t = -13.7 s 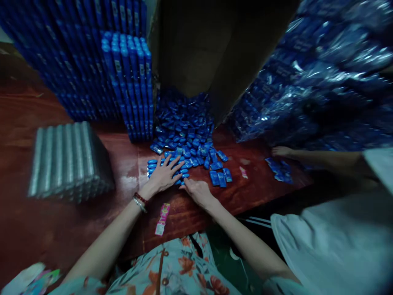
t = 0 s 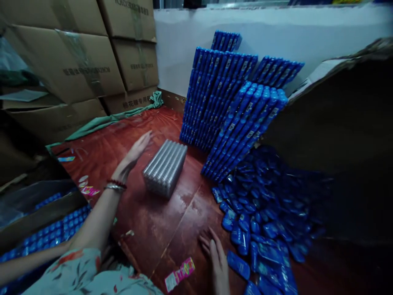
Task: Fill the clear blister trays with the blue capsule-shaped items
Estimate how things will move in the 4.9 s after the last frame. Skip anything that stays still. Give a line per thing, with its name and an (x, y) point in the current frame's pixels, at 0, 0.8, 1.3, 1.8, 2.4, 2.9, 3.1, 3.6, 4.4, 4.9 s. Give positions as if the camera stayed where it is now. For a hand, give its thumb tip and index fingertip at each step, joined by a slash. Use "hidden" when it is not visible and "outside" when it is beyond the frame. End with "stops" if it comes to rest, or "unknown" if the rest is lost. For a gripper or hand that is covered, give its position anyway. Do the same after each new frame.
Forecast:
clear blister tray: hidden hidden hidden hidden (165, 207) (193, 236) (193, 248) (197, 255) stops
blue capsule-shaped item: hidden hidden hidden hidden hidden hidden hidden (227, 210) (196, 225) (200, 228)
blue capsule-shaped item: hidden hidden hidden hidden hidden hidden hidden (249, 247) (224, 249) (210, 242)
left hand: (148, 135)/(150, 131) (165, 155)/(168, 146) unknown
right hand: (212, 242)/(207, 228) (192, 183)/(199, 171) (180, 185)/(183, 171) (178, 190)/(180, 176) (185, 217)/(182, 212) unknown

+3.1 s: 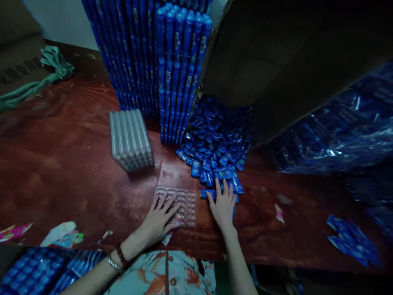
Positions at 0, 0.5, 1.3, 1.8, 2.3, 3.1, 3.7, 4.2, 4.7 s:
blue capsule-shaped item: hidden (193, 164) (171, 189) (175, 190) (178, 190) stops
blue capsule-shaped item: hidden (214, 181) (198, 193) (186, 194) (188, 192) stops
blue capsule-shaped item: hidden hidden hidden hidden hidden (188, 155) (155, 202) (161, 206) (169, 203)
blue capsule-shaped item: hidden hidden (210, 187) (210, 187) (210, 187) (209, 186) (207, 213) (197, 217) (194, 205)
left hand: (178, 223)/(182, 203) (196, 174)/(201, 166) (170, 185)/(169, 180) (172, 191)/(178, 187) (176, 196)/(183, 196) (192, 160)/(194, 160) (154, 202)/(154, 194) (159, 212)/(161, 201) (164, 212)/(169, 201)
right hand: (209, 190)/(214, 180) (211, 177)/(211, 174) (203, 197)/(204, 189) (198, 201)/(188, 191) (193, 196)/(183, 192) (215, 190)/(212, 183) (209, 209)/(210, 202) (202, 216)/(199, 210) (196, 210)/(195, 204)

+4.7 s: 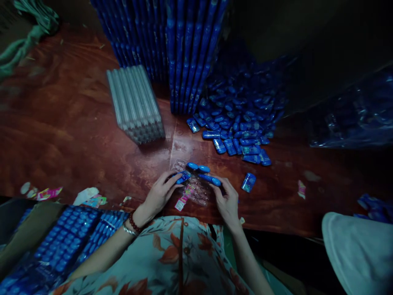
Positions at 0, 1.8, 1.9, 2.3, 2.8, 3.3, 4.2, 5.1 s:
blue capsule-shaped item: (183, 177) (193, 169) stops
blue capsule-shaped item: (210, 179) (204, 172) stops
blue capsule-shaped item: hidden (206, 129) (204, 132) (165, 175) (179, 172) (188, 176) stops
blue capsule-shaped item: (211, 135) (235, 192) (224, 194) (200, 182) (200, 183) (202, 181) stops
blue capsule-shaped item: hidden hidden hidden (192, 125) (192, 125) (192, 125) (184, 118) (185, 186)
blue capsule-shaped item: (219, 146) (219, 146) (219, 146) (219, 146) (219, 146) (219, 146) (215, 146) (199, 188)
left hand: (177, 184)/(182, 175) (209, 134)/(213, 134) (202, 135)/(207, 131) (166, 177)/(161, 166) (178, 173)/(178, 164) (186, 182)/(194, 178) (195, 125)/(191, 116) (180, 190)/(187, 186)
right hand: (212, 183)/(210, 178) (234, 191)/(234, 186) (230, 195)/(227, 188) (207, 190)/(198, 183) (206, 189)/(199, 182) (208, 186)/(202, 179) (215, 147)/(221, 144) (212, 195)/(200, 185)

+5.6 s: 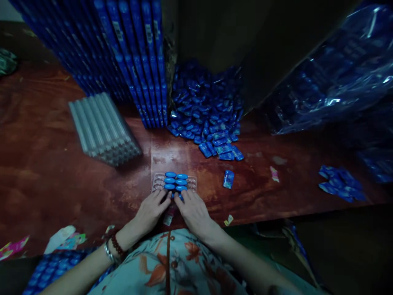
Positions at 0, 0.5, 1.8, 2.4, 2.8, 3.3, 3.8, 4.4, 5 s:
clear blister tray: (174, 189) (174, 189) (174, 189) (174, 189) (177, 187) (183, 175) stops
blue capsule-shaped item: (171, 175) (171, 175) (171, 175) (171, 175) (172, 170) (183, 159) stops
blue capsule-shaped item: (182, 176) (182, 176) (182, 176) (182, 176) (183, 171) (193, 162) stops
blue capsule-shaped item: (170, 180) (170, 180) (170, 180) (170, 180) (172, 177) (182, 163) stops
blue capsule-shaped item: (181, 182) (181, 182) (181, 182) (181, 182) (184, 177) (192, 167) stops
blue capsule-shaped item: (170, 187) (170, 187) (170, 187) (170, 187) (173, 183) (180, 168) stops
blue capsule-shaped item: (181, 188) (181, 188) (181, 188) (181, 188) (184, 182) (191, 172) stops
blue capsule-shaped item: (170, 194) (171, 192) (171, 192) (171, 192) (173, 189) (179, 174) stops
blue capsule-shaped item: (179, 195) (183, 193) (183, 193) (183, 193) (184, 189) (190, 178) stops
blue capsule-shaped item: hidden (204, 148) (171, 200) (173, 197) (173, 195) (177, 180) stops
blue capsule-shaped item: (228, 179) (229, 179) (182, 201) (185, 196) (185, 195) (189, 183) stops
blue capsule-shaped item: hidden hidden hidden hidden hidden (175, 136) (169, 138) (161, 188) (167, 186)
blue capsule-shaped item: hidden hidden (210, 151) (210, 151) (203, 156) (213, 188) (205, 191) (201, 188) (193, 192)
left hand: (166, 203)/(173, 196) (208, 150)/(202, 145) (166, 202)/(170, 200) (166, 204)/(179, 199) (182, 192)/(184, 171) (178, 141)/(180, 140) (171, 138)/(171, 134) (159, 186)/(160, 179) (165, 192)/(167, 182)
right hand: (179, 202)/(172, 197) (223, 175)/(232, 169) (190, 205)/(179, 197) (210, 177)/(206, 169) (204, 160)/(202, 153) (215, 186)/(219, 179) (208, 195)/(210, 189) (207, 186)/(209, 184) (194, 196)/(192, 188)

